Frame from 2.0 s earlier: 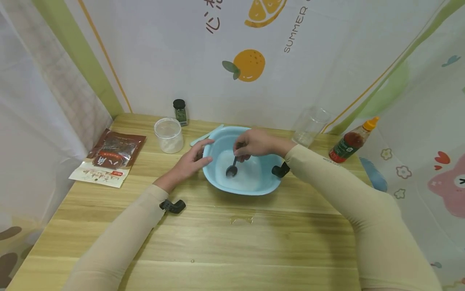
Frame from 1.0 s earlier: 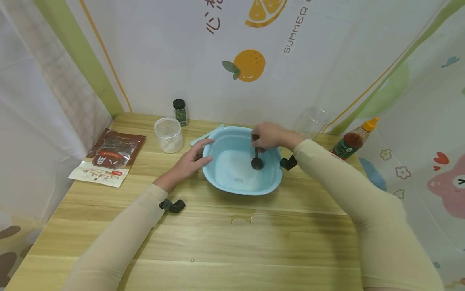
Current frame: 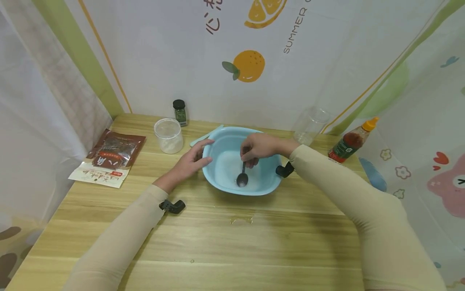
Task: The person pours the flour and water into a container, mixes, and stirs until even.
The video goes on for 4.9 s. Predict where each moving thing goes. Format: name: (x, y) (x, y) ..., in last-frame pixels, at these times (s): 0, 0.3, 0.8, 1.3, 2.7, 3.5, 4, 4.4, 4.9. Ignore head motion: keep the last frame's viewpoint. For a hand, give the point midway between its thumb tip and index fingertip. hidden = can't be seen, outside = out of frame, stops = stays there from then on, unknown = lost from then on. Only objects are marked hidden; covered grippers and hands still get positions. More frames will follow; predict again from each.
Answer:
small dark spoon: (243, 171) (244, 153) (243, 153) (246, 149) (244, 164) (237, 158) (241, 167) (250, 154) (226, 158)
right hand: (242, 160) (244, 146) (244, 146) (246, 141) (245, 154) (239, 150) (241, 156) (249, 146) (228, 150)

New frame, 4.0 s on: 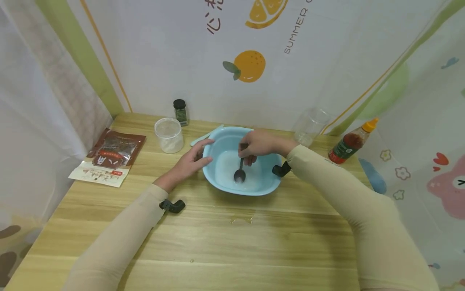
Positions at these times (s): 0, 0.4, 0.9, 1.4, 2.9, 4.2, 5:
small dark spoon: (241, 167) (250, 154) (227, 157) (255, 152) (247, 157) (233, 153) (246, 149)
right hand: (241, 156) (249, 146) (228, 150) (254, 144) (246, 148) (235, 147) (247, 144)

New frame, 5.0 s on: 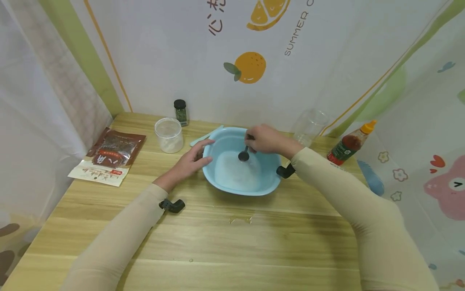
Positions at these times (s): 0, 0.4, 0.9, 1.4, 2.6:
small dark spoon: (246, 150) (245, 144) (247, 146) (265, 150) (310, 158)
left hand: (211, 149) (211, 149) (211, 149) (212, 149) (196, 143)
right hand: (246, 144) (246, 140) (250, 144) (274, 148) (319, 158)

